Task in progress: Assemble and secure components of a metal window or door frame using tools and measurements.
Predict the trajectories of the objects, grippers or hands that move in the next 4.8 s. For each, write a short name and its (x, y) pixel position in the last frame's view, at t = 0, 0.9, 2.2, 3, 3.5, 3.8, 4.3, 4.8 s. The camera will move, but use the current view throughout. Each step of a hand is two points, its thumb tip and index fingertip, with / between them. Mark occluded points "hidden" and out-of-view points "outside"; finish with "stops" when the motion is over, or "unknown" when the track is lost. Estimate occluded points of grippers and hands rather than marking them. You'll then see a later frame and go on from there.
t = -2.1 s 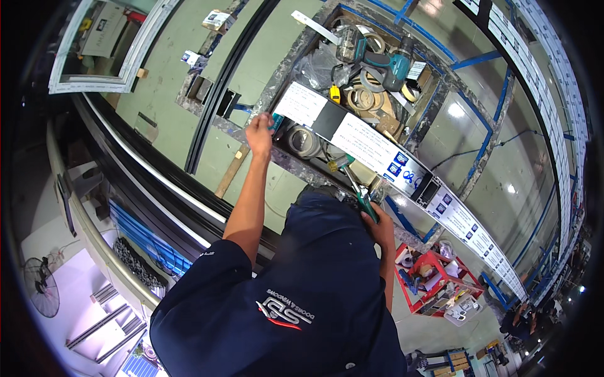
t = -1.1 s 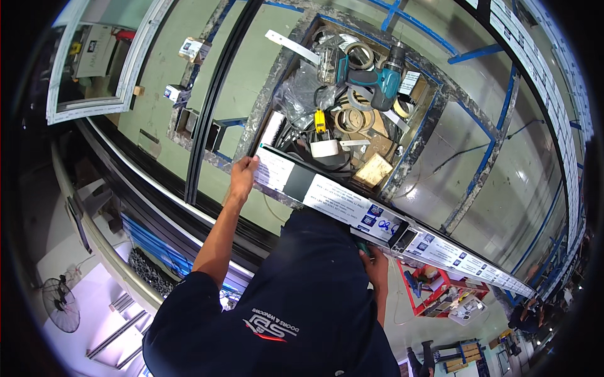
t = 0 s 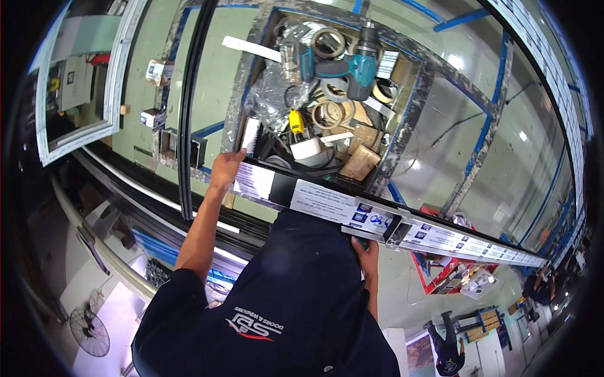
long aluminium profile with white printed film: (382, 222) (395, 209) (405, 215) (407, 216) (418, 219) stops
green-handled pliers: (362, 243) (351, 223) (354, 231) stops
teal cordless drill: (354, 68) (354, 68) (354, 68) (347, 70) (368, 277) (381, 274) (383, 276) (393, 266)
left hand: (243, 150)/(237, 165) (246, 129)/(244, 141) (248, 122)/(231, 125) (336, 81)/(338, 52) (360, 290)/(362, 265) (375, 282)/(373, 262) (376, 283)/(374, 265) (377, 271)/(382, 250)
right hand: (352, 238)/(359, 229) (349, 230)/(353, 224) (410, 207)/(411, 201) (404, 210)/(402, 190) (404, 205)/(401, 188) (401, 202)/(398, 185) (401, 201)/(398, 191) (400, 204)/(399, 195)

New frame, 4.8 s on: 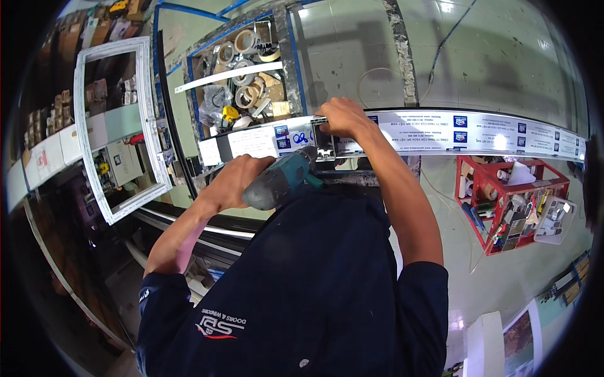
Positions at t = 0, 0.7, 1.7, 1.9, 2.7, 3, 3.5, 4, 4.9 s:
teal cordless drill: (278, 179) (278, 181) (284, 181) (284, 181) (281, 174) (285, 170) (252, 171) (272, 159) (275, 149)
left hand: (268, 190)/(273, 169) (269, 186)/(275, 168) (272, 189)/(275, 170) (273, 189)/(275, 170) (270, 185)/(273, 169) (277, 185)/(279, 166) (246, 195)/(248, 164) (259, 185)/(269, 151) (267, 170)/(274, 147)
right hand: (325, 129)/(322, 121) (325, 129)/(326, 122) (327, 129)/(326, 120) (329, 128)/(326, 120) (326, 127)/(325, 118) (325, 128)/(321, 118) (329, 129)/(325, 108) (326, 133)/(338, 97) (329, 131)/(338, 99)

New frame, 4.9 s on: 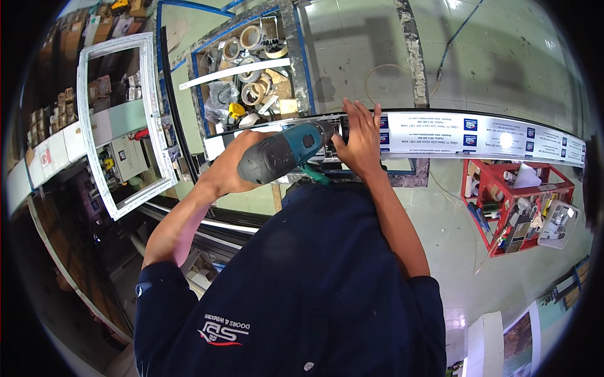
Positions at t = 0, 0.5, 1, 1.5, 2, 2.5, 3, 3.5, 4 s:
teal cordless drill: (283, 153) (299, 147) (304, 148) (297, 148) (290, 152) (296, 155) (290, 158) (233, 104) (251, 58)
left hand: (275, 174)/(282, 151) (283, 163)/(277, 151) (284, 177)/(290, 150) (283, 170)/(295, 139) (291, 170)/(299, 145) (288, 170)/(300, 143) (299, 171)/(298, 152) (230, 124)/(229, 88) (243, 68)/(244, 49)
right hand: (337, 132)/(347, 100) (255, 167)/(274, 136) (261, 183)/(274, 151) (268, 173)/(282, 139) (275, 176)/(290, 144) (283, 171)/(293, 139) (288, 174)/(288, 136) (355, 144)/(364, 121) (353, 127)/(346, 116)

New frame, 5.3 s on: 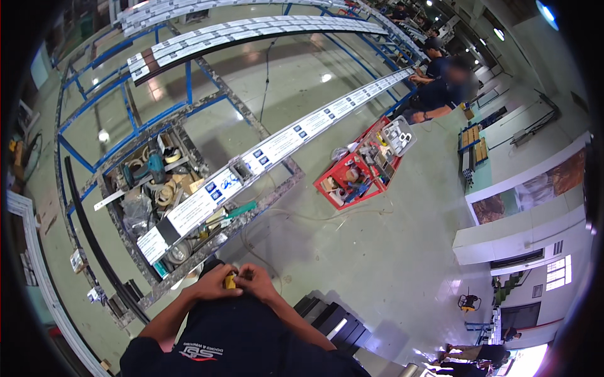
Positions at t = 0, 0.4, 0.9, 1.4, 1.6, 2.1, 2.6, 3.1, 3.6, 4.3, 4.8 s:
yellow tape measure: (230, 281) (177, 282) (119, 280) (119, 271) stops
left hand: (241, 294)/(235, 274) (186, 291)/(184, 275) (124, 275)/(125, 280) (125, 264)/(124, 270) (125, 266)/(125, 273) (122, 263)/(123, 274) (123, 266)/(124, 275) (124, 266)/(124, 275) (124, 265)/(122, 276) (129, 288)/(127, 297) (130, 290)/(129, 296)
right hand: (234, 277)/(238, 275) (260, 218)/(261, 221) (232, 197)/(242, 194) (230, 194)/(235, 175) (233, 189)/(235, 171) (232, 179)/(234, 167) (237, 179)/(241, 166) (236, 181)/(239, 167) (236, 180)/(239, 168) (235, 202)/(238, 190) (232, 197)/(237, 187)

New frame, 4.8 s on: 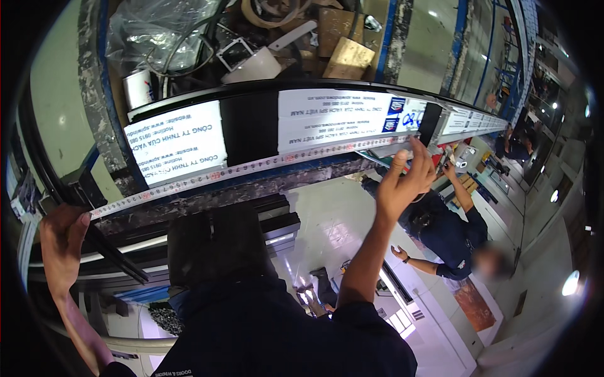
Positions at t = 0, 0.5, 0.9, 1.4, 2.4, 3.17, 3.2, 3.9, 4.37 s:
yellow tape measure: (74, 220) (74, 215) (79, 219) (77, 217) (75, 216) (70, 220) (70, 219) (142, 178) (124, 202)
left hand: (83, 215)/(80, 223) (87, 208)/(84, 211) (95, 208)/(92, 213) (94, 204)/(87, 217) (93, 203)/(86, 217) (87, 207)/(83, 214) (86, 206)/(83, 214) (144, 182)/(147, 176) (137, 185)/(136, 185)
right hand: (403, 152)/(414, 140) (189, 199)/(185, 176) (179, 187)/(179, 167) (184, 189)/(173, 175) (179, 190)/(171, 182) (175, 188)/(168, 183) (171, 188)/(164, 182) (180, 184)/(172, 175) (167, 191)/(161, 184)

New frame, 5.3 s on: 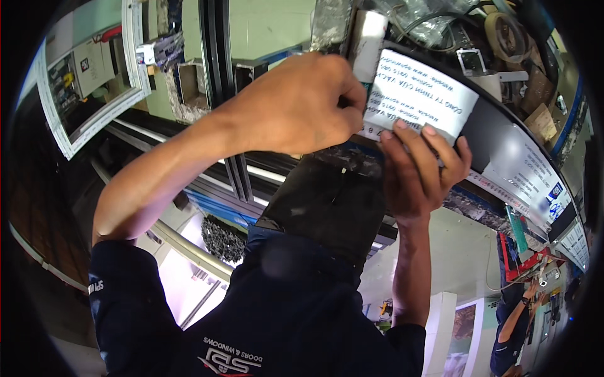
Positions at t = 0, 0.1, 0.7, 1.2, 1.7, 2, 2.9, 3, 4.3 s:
yellow tape measure: (342, 113) (353, 118) (335, 127) (215, 47) outside (440, 30) hidden hidden hidden
left hand: (351, 120)/(346, 116) (356, 121)/(350, 118) (357, 113)/(338, 117) outside (471, 11)/outside (472, 17)/(453, 8) (496, 267)/(494, 256) (503, 273)/(503, 264) (543, 299)/(544, 287)
right hand: (388, 147)/(389, 139) (391, 149)/(390, 142) (396, 157)/(392, 144) (397, 235)/(402, 228) (372, 244)/(364, 242) (370, 231)/(364, 228) (470, 258)/(468, 252) (475, 255)/(473, 248) (524, 302)/(524, 298)

